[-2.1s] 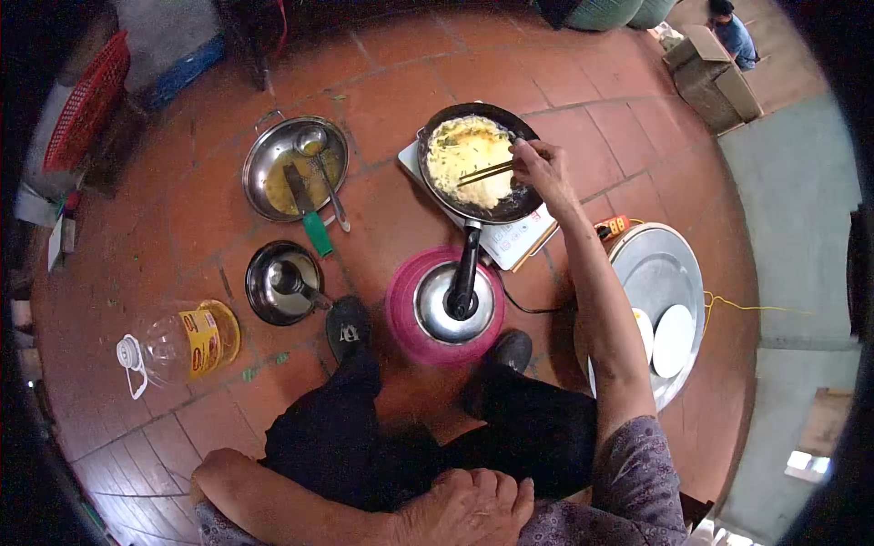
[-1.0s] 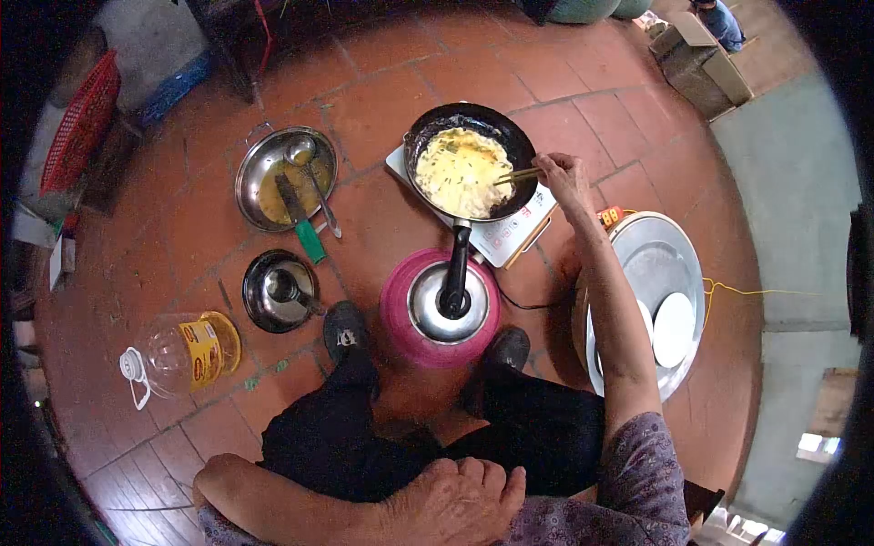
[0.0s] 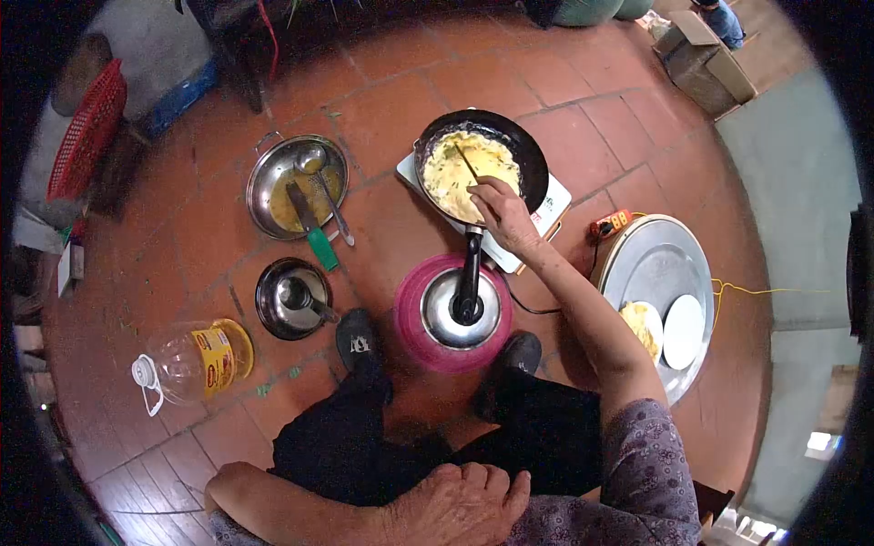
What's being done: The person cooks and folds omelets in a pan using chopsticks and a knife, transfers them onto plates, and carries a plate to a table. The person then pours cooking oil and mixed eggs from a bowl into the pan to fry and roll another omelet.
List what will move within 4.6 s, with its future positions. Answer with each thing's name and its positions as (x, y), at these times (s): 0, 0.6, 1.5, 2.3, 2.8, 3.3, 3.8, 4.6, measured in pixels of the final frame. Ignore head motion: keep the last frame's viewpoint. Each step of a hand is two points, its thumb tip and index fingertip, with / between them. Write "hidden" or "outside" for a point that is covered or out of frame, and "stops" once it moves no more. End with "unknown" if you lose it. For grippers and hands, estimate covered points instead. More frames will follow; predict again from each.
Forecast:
wooden chopsticks: (471, 169) (477, 162) (457, 172) (506, 161) (539, 170) (499, 160) (539, 159) (507, 187)
yellow omelet with herbs: (468, 173) (475, 172) (481, 167) stops
left hand: (493, 523)/(525, 483) (502, 515)/(540, 475) (496, 516)/(537, 475) (506, 510)/(543, 466) (507, 510)/(548, 466) (502, 511)/(545, 470) stops
right hand: (475, 205)/(473, 196) (471, 203)/(470, 194) (457, 221)/(459, 214) (519, 165)/(513, 166) (555, 166)/(547, 167) (527, 159)/(518, 157) (566, 161)/(556, 159) (531, 162)/(522, 175)

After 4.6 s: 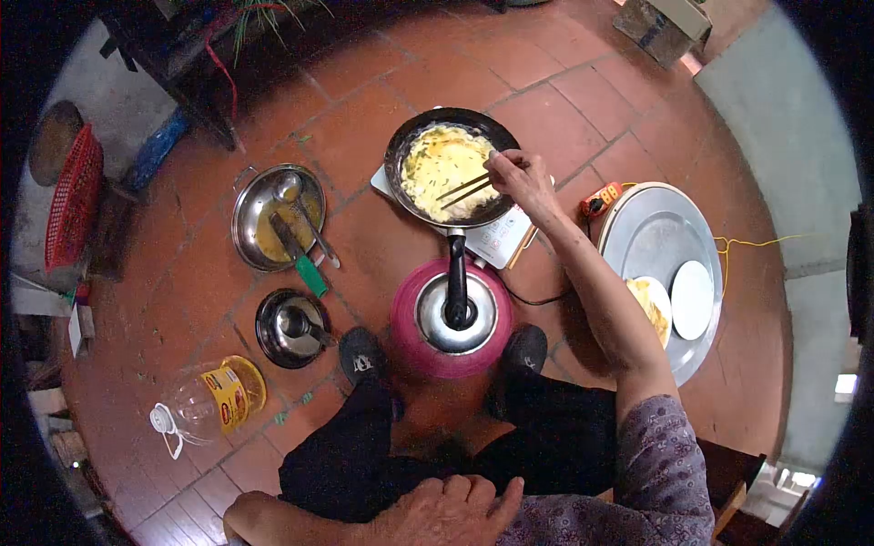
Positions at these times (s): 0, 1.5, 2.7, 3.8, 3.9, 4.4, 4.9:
wooden chopsticks: (472, 186) (482, 179) (519, 179) (514, 182) (515, 179) (482, 150) (494, 151)
right hand: (493, 155)/(488, 170) (504, 153)/(498, 163) (542, 139)/(541, 160) (532, 142)/(534, 163) (537, 137)/(536, 156) (495, 157)/(496, 154) (516, 140)/(513, 148)

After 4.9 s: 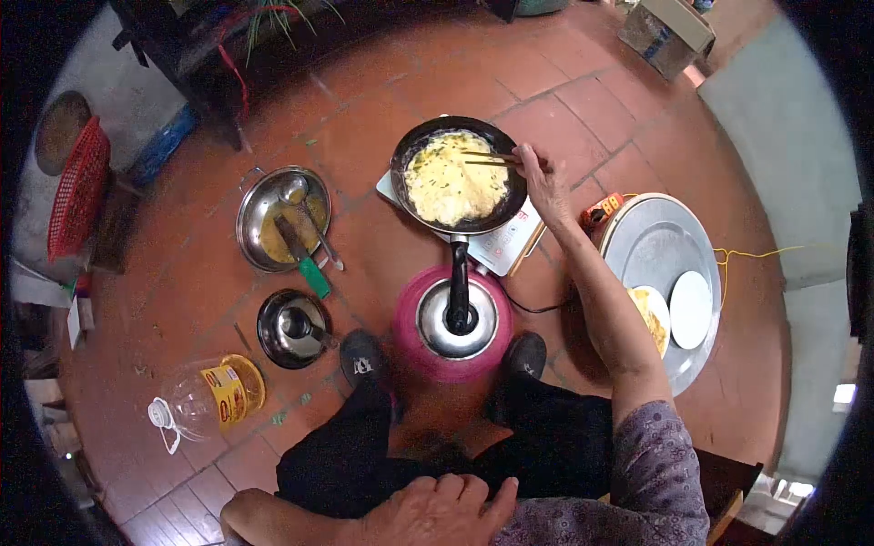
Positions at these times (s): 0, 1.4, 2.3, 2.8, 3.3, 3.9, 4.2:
wooden chopsticks: (500, 160) (642, 287) (635, 316) (582, 286) (586, 286) (591, 287) (582, 278)
left hand: (478, 535)/(517, 491) (650, 390)/(638, 368) (639, 366)/(632, 354) (579, 337)/(570, 321) (589, 338)/(579, 320) stops
right hand: (522, 150)/(519, 158) (558, 309)/(574, 313) (571, 308)/(578, 308) (497, 294)/(503, 288) (488, 302)/(488, 294) (467, 300)/(467, 296) (485, 285)/(481, 282)

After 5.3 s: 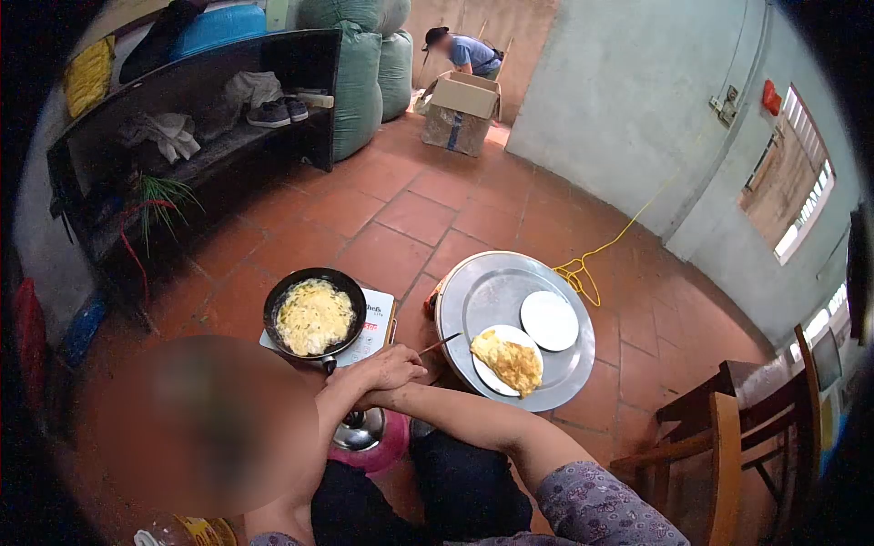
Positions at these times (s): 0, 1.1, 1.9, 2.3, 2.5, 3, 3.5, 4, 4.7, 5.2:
wooden chopsticks: (432, 347) (446, 338) (439, 342) (438, 342) (407, 327) (328, 287) (347, 288) (335, 305) (333, 315) (304, 334)
left hand: (424, 372)/(418, 366) (423, 372)/(418, 369) (424, 373)/(419, 369) (424, 370)/(420, 366) (426, 371)/(428, 358) (371, 502)/(377, 472) (352, 474)/(358, 451) (354, 479)/(354, 453) (237, 418)/(213, 415) (243, 415)/(232, 422)
right hand: (353, 381)/(349, 377) (363, 393)/(357, 390) (354, 390)/(356, 390) (338, 383)/(348, 387) (339, 359)/(339, 357) (343, 272)/(344, 276) (380, 284)/(375, 286) (344, 295)/(344, 296) (358, 312)/(352, 306) (331, 357)/(320, 346)

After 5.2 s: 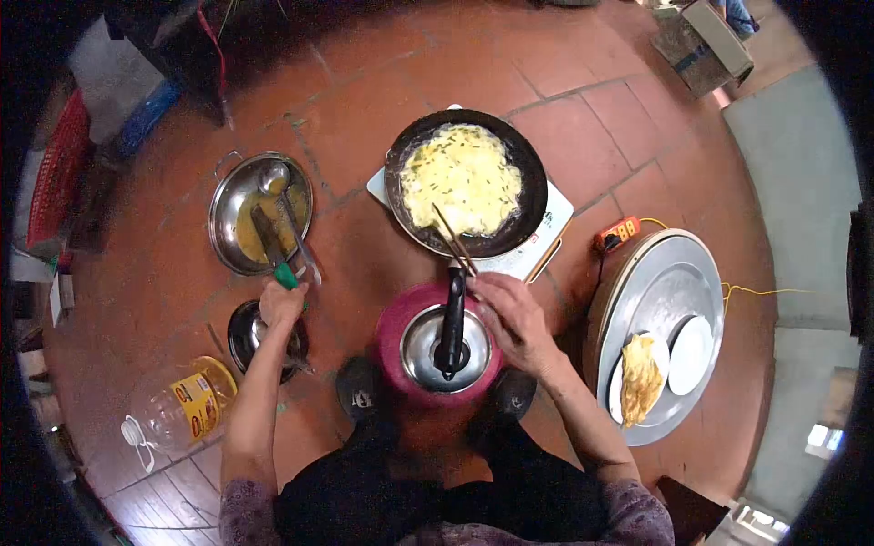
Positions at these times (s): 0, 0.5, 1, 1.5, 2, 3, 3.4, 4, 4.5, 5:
wooden chopsticks: (456, 246) (452, 238) (487, 242) (502, 237) (534, 204) (538, 224) (547, 224) (495, 221) (487, 238) (500, 222)
green-handled knife: (276, 255) (261, 265) (389, 294) (404, 255) (421, 227) (409, 227) (408, 230) (397, 245) stops
left hand: (302, 286)/(283, 288) (281, 303)/(268, 295) (367, 344)/(368, 326) (405, 295)/(402, 282) (420, 265)/(414, 247) (404, 276)/(394, 252) (399, 277)/(394, 257) (387, 296)/(383, 274) stops
right hand: (483, 309)/(477, 284) (466, 309)/(464, 292) (506, 275)/(505, 269) (521, 268)/(522, 260) (571, 220)/(558, 216) (585, 249)/(572, 244) (593, 249)/(581, 244) (498, 281)/(499, 267) (493, 307)/(495, 292) (502, 289)/(504, 271)

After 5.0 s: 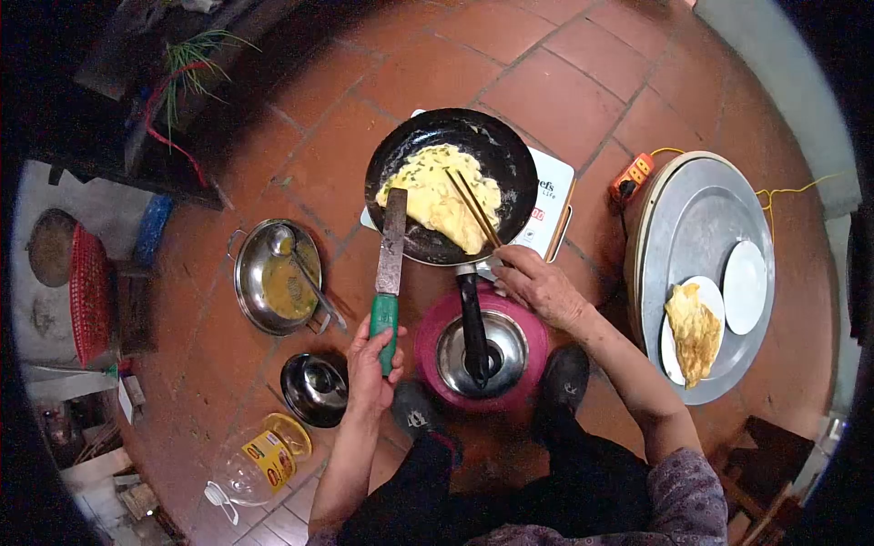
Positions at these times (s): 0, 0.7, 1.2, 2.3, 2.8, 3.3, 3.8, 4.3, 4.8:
wooden chopsticks: (481, 218) (501, 267) (511, 268) (536, 270) (483, 238) (510, 236) (546, 190) (560, 182) (565, 159)
green-handled knife: (389, 276) (385, 312) (396, 321) (424, 300) (419, 303) (403, 276) (425, 224) (442, 231) (423, 247)
yellow omelet with herbs: (441, 195) (437, 200) (440, 202) (440, 190) (438, 182) (441, 177) (465, 150) (481, 148) (477, 151)
left hand: (389, 331)/(383, 310) (379, 363)/(376, 343) (385, 372)/(385, 351) (414, 347)/(415, 327) (408, 352)/(409, 333) (407, 317)/(405, 303) (428, 270)/(420, 250) (443, 274)/(434, 254) (421, 295)/(414, 274)
right hand: (505, 286)/(501, 268) (543, 295)/(534, 289) (544, 289)/(537, 282) (580, 287)/(569, 275) (513, 286)/(506, 275) (544, 256)/(535, 248) (610, 205)/(595, 203) (608, 186)/(594, 184) (611, 161)/(594, 158)

